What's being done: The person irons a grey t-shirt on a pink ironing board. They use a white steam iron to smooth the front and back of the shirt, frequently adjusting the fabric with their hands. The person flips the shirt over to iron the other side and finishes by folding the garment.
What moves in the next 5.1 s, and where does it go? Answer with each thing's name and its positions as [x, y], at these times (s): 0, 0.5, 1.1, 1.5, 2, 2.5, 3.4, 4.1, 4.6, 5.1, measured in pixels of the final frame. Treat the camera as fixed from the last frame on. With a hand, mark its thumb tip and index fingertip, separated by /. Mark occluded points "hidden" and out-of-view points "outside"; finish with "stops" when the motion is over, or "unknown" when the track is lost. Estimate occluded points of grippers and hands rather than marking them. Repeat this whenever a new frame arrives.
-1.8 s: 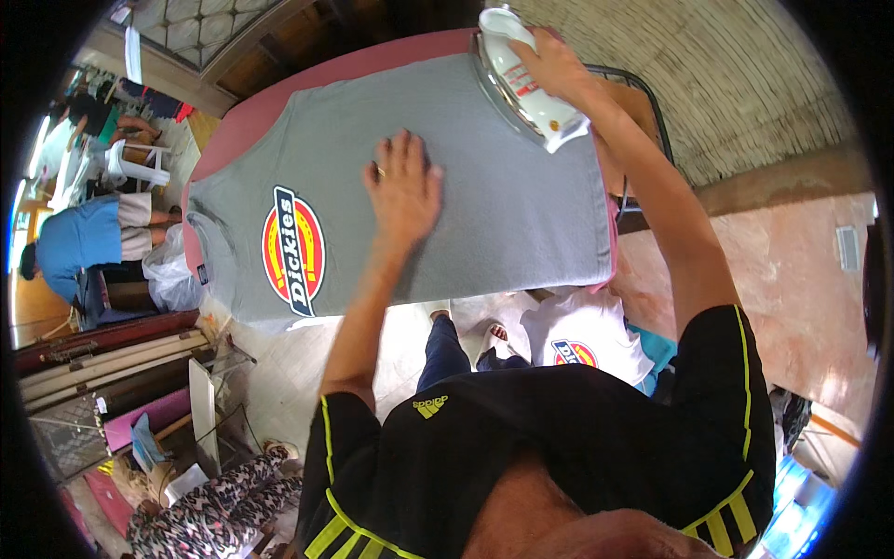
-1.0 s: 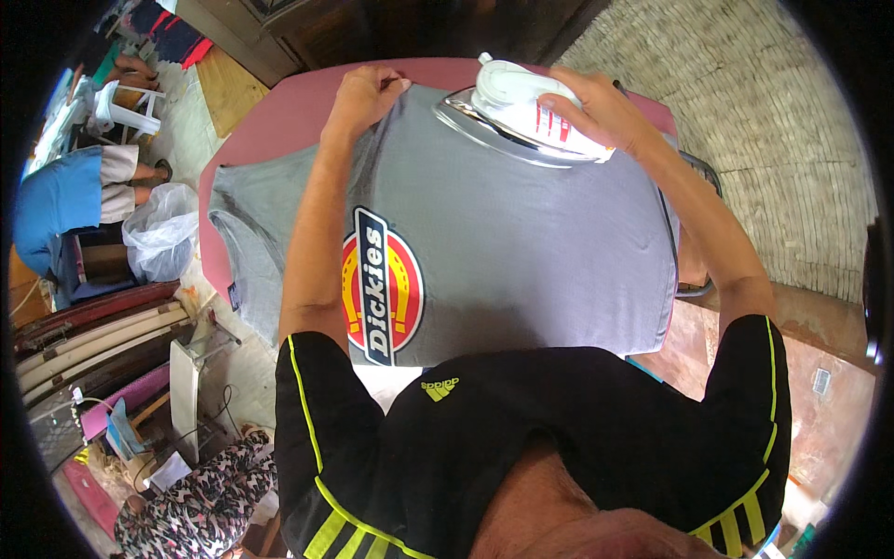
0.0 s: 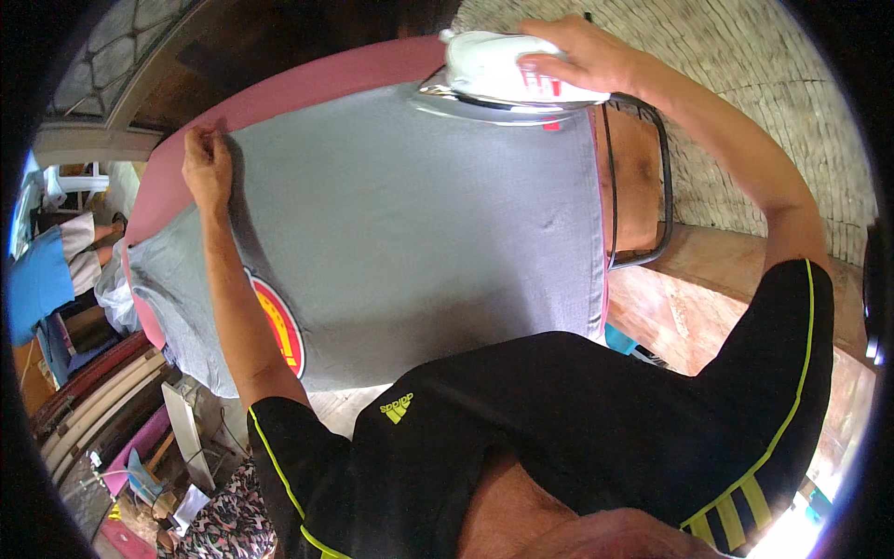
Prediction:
white clothes iron: [511, 81] [491, 98] [312, 134] [313, 132] [237, 170] [159, 250] [147, 262] [212, 176] [278, 142] [213, 208]
grey sleeveless Dickies shirt: [384, 245] [374, 254] [351, 258] [346, 253] [346, 239] [324, 250] [305, 259] [335, 240] [325, 254] [325, 254]
left hand: [216, 130]/[209, 128] [207, 141]/[202, 137] [221, 126]/[212, 119] [153, 219]/[135, 218] [134, 244]/[139, 241] [143, 247]/[143, 244] [144, 271]/[140, 272] [142, 266]/[131, 267] [471, 283]/[455, 227] [392, 291]/[346, 247]
right hand: [520, 61]/[528, 54] [507, 81]/[509, 64] [270, 113]/[301, 91] [284, 112]/[316, 91] [223, 160]/[235, 133] [137, 251]/[150, 219] [121, 263]/[135, 234] [175, 176]/[192, 149] [245, 129]/[264, 94] [190, 207]/[194, 177]

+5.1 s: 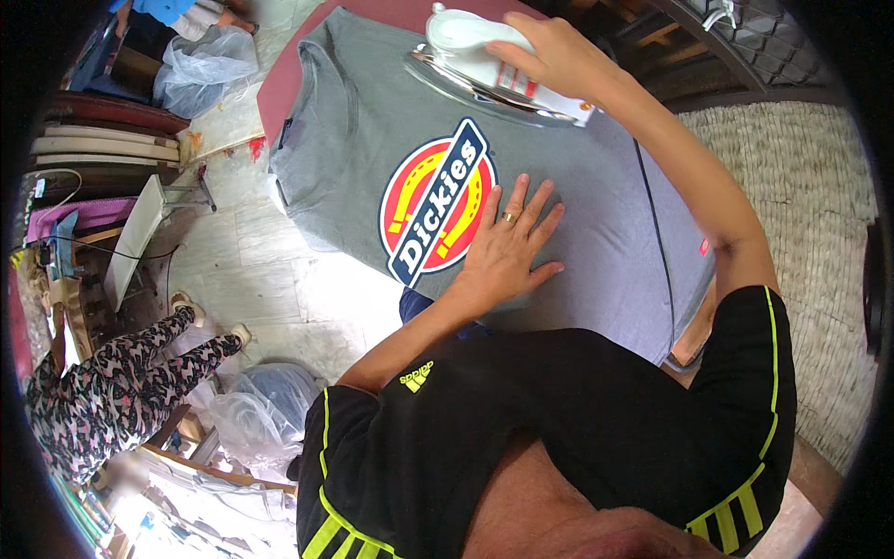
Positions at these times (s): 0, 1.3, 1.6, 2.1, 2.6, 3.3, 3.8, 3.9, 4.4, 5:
white clothes iron: [499, 73] [375, 33] [400, 41] [390, 39] [434, 55] [575, 164] [573, 177] [575, 161] [570, 136] [583, 223]
grey sleeveless Dickies shirt: [514, 189] [502, 179] [510, 179] [510, 191] [508, 214] stops
left hand: [559, 266]/[560, 208] [317, 58]/[304, 54] [304, 51]/[299, 53] [317, 51]/[311, 54] [463, 128]/[455, 107] [554, 291]/[569, 252] [495, 228]/[473, 179] [506, 233]/[501, 193] [640, 262]/[648, 252] [519, 283]/[523, 277]
right hand: [491, 50]/[506, 37] [350, 3]/outside [381, 15]/[414, 6] [377, 13]/[411, 6] [422, 33]/[451, 23] [582, 136]/[592, 126] [573, 147]/[590, 146] [580, 121]/[597, 124] [570, 95]/[583, 100] [593, 216]/[603, 214]

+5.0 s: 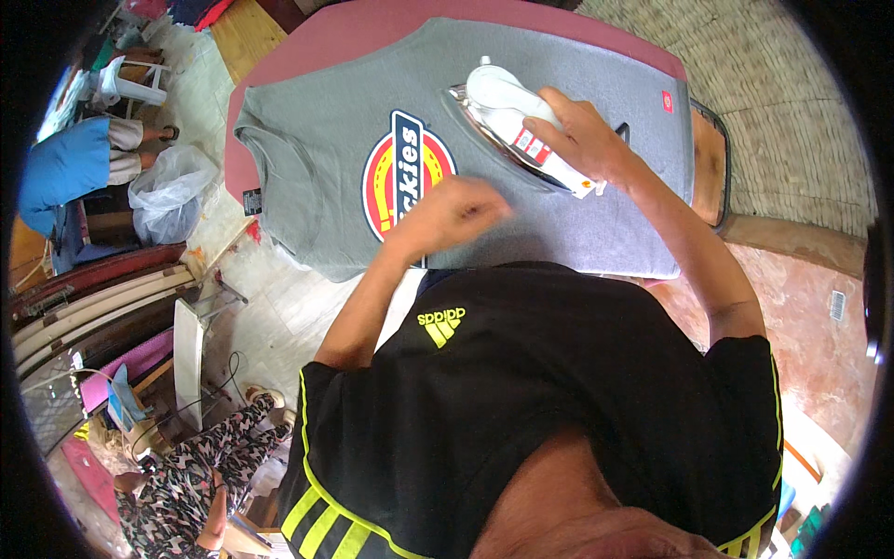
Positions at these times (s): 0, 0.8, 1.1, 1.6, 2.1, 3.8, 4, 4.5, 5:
white clothes iron: [524, 134] [466, 40] [476, 54] [506, 144] [546, 194] [568, 105] [633, 162] [673, 111] [671, 166]
left hand: [500, 216]/[503, 209] [411, 100]/[370, 75] [406, 95]/[371, 70] [390, 92]/[357, 67] [423, 173]/[387, 147] [490, 78]/[470, 44] [515, 74]/[487, 34] [512, 75]/[490, 32] [558, 149]/[545, 103]
right hand: [525, 121]/[539, 116] [461, 7]/[478, 8] [459, 13]/[469, 11] [496, 113]/[505, 113] [541, 174]/[553, 163] [570, 82]/[582, 79] [644, 144]/[654, 146] [685, 82]/[691, 73] [686, 143]/[686, 136]

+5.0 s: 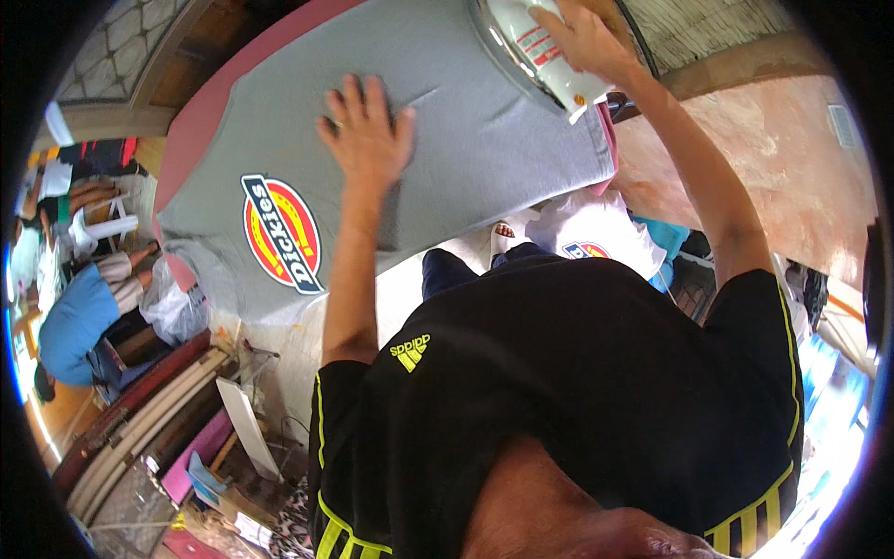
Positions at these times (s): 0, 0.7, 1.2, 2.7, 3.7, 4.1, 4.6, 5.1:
white clothes iron: [539, 53] [422, 121] [394, 185] [340, 216] [245, 151] [270, 121] [574, 50] [627, 43]
grey sleeveless Dickies shirt: [384, 168] [384, 168] [384, 168] [340, 140] [361, 156] [365, 171] [375, 140] [367, 154]
left hand: [405, 110]/[368, 78] [459, 247]/[440, 217] [422, 275]/[402, 260] [314, 274]/[323, 267] [332, 280]/[319, 273] [326, 285]/[320, 267] [356, 271]/[367, 256] [388, 276]/[390, 275]
right hand: [535, 19]/[540, 12] [411, 113]/[423, 94] [387, 183]/[391, 160] [376, 189]/[351, 175] [242, 123]/[256, 107] [261, 94]/[275, 81] [570, 1]/[572, 24] [629, 8]/[625, 15]

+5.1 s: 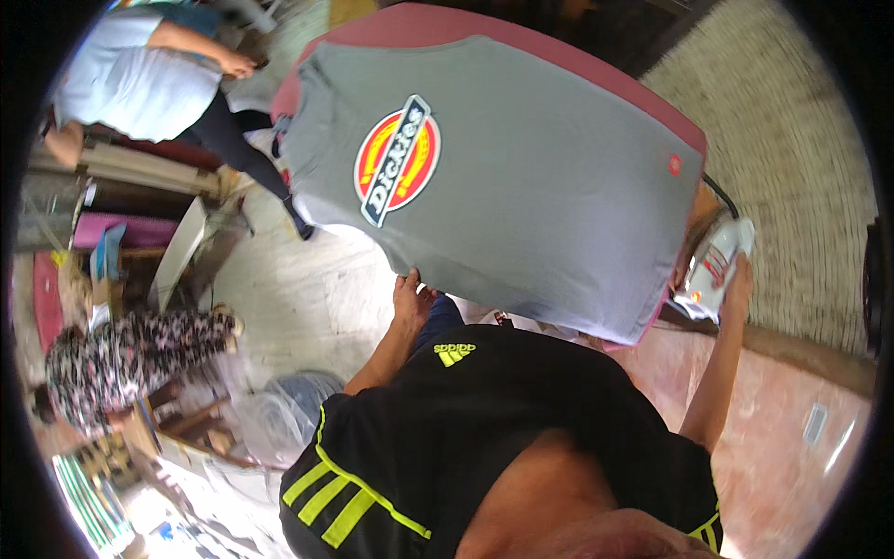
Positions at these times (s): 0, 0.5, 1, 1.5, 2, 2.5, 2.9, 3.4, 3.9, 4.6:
grey sleeveless Dickies shirt: [482, 175] [490, 194] [512, 193] [517, 45] outside [490, 212] [477, 240] [485, 217] [491, 210] [492, 194]
left hand: [411, 268]/[413, 269] [394, 298]/[395, 293] [307, 285]/[309, 250] unknown
right hand: [736, 248]/[729, 250] [640, 129]/[648, 105] [745, 86]/[723, 77] unknown

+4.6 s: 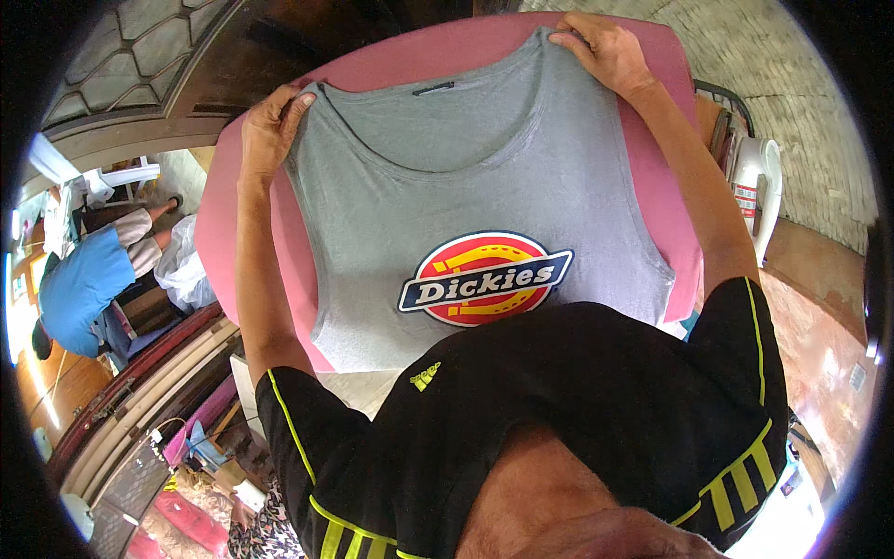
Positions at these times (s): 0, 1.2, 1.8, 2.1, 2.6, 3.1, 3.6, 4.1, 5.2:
white clothes iron: [753, 198] [753, 198] [728, 194] [740, 212] [638, 273] [622, 134] [619, 98] [614, 108] [600, 89]
left hand: [309, 95]/[298, 96] [566, 218]/[563, 166] [611, 142]/[586, 76] [611, 140]/[588, 75] [563, 61]/[563, 24] [539, 30]/[541, 14] [536, 23]/[533, 20] [528, 15]/[524, 17] [546, 87]/[536, 52]
right hand: [555, 37]/[565, 24] [620, 272]/[647, 236] [750, 179]/[754, 177] [753, 192]/[752, 188] [649, 275]/[669, 263] [646, 101]/[661, 83] [640, 68]/[634, 38] [609, 58]/[634, 47] [608, 43]/[618, 42]

